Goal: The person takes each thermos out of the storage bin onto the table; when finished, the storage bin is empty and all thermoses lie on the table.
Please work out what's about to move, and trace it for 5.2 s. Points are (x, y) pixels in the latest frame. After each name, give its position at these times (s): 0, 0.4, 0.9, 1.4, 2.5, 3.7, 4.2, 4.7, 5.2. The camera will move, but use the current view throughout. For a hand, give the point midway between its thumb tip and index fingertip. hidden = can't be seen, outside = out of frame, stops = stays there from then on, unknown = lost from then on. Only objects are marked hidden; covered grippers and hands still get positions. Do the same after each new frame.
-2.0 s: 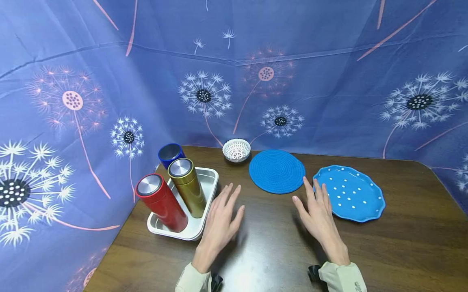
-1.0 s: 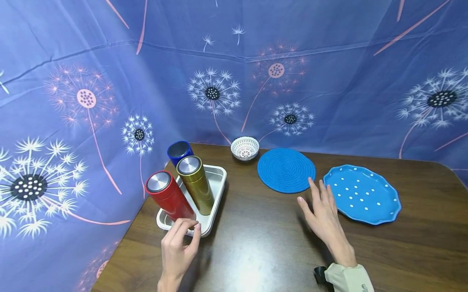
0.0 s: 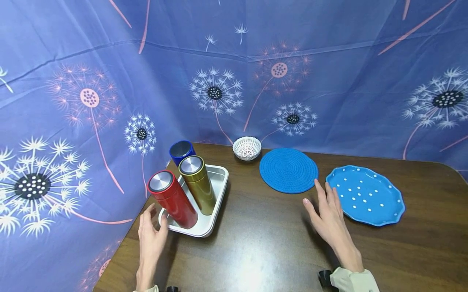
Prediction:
gold thermos: (199, 185) (199, 185) (199, 185) (199, 185) (199, 185) (199, 185) (199, 186) (199, 184) (194, 175)

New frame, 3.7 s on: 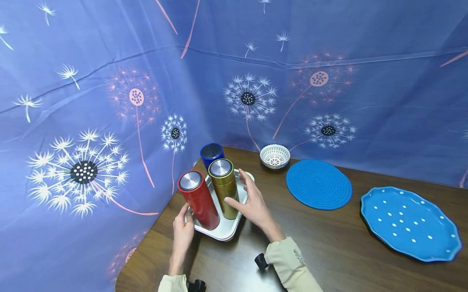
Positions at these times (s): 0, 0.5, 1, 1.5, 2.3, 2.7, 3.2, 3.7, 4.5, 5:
gold thermos: (225, 188) (225, 189) (226, 187) (223, 178) (252, 177) (276, 183) (302, 193) (330, 204) (358, 215) (359, 216)
right hand: (236, 184) (227, 187) (227, 186) (225, 178) (252, 177) (277, 184) (305, 192) (335, 203) (365, 216) (366, 218)

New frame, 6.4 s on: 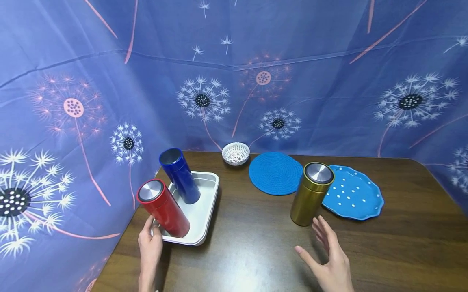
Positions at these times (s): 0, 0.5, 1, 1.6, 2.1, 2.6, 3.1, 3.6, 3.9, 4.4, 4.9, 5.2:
red thermos: (165, 209) (165, 209) (165, 209) (165, 209) (165, 209) (165, 209) (165, 209) (162, 209) (162, 209) (160, 202) (167, 198) (178, 193)
right hand: (313, 232) (273, 225) (248, 211) (214, 205) (191, 202) (177, 198) (167, 196) (160, 204) (160, 203) (157, 196) (163, 192) (175, 187)

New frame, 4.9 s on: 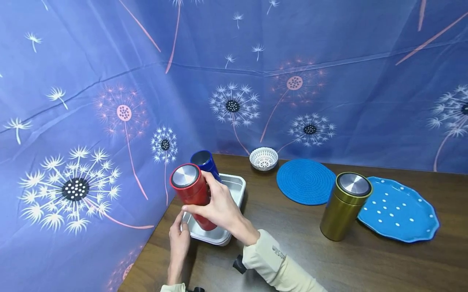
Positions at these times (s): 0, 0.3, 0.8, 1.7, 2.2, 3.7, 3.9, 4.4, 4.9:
red thermos: (195, 197) (204, 192) (225, 189) (266, 191) (285, 194) (296, 200) stops
right hand: (191, 191) (202, 187) (223, 184) (266, 184) (287, 185) (300, 193) (300, 194) (304, 193) (307, 210)

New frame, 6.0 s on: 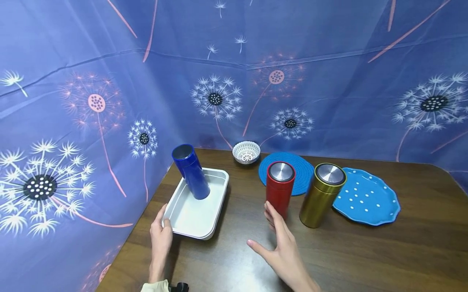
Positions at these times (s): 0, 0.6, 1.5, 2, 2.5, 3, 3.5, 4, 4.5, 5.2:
blue thermos: (192, 172) (192, 172) (192, 172) (192, 172) (190, 172) (191, 173) (188, 167) (196, 167) (210, 167) (232, 173)
right hand: (261, 223) (236, 194) (210, 171) (201, 165) (192, 166) (192, 166) (189, 160) (198, 162) (212, 163) (235, 171)

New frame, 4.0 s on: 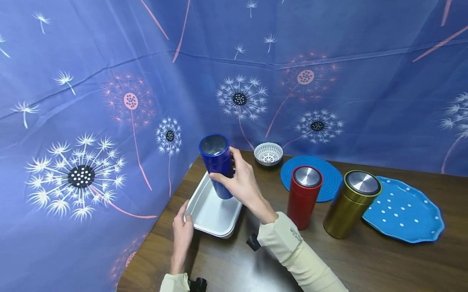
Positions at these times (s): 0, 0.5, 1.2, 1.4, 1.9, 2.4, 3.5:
blue thermos: (219, 166) (233, 167) (256, 175) (256, 177) (260, 185) (261, 189) (261, 190)
right hand: (221, 162) (235, 163) (259, 172) (259, 175) (264, 180) (266, 185) (267, 186)

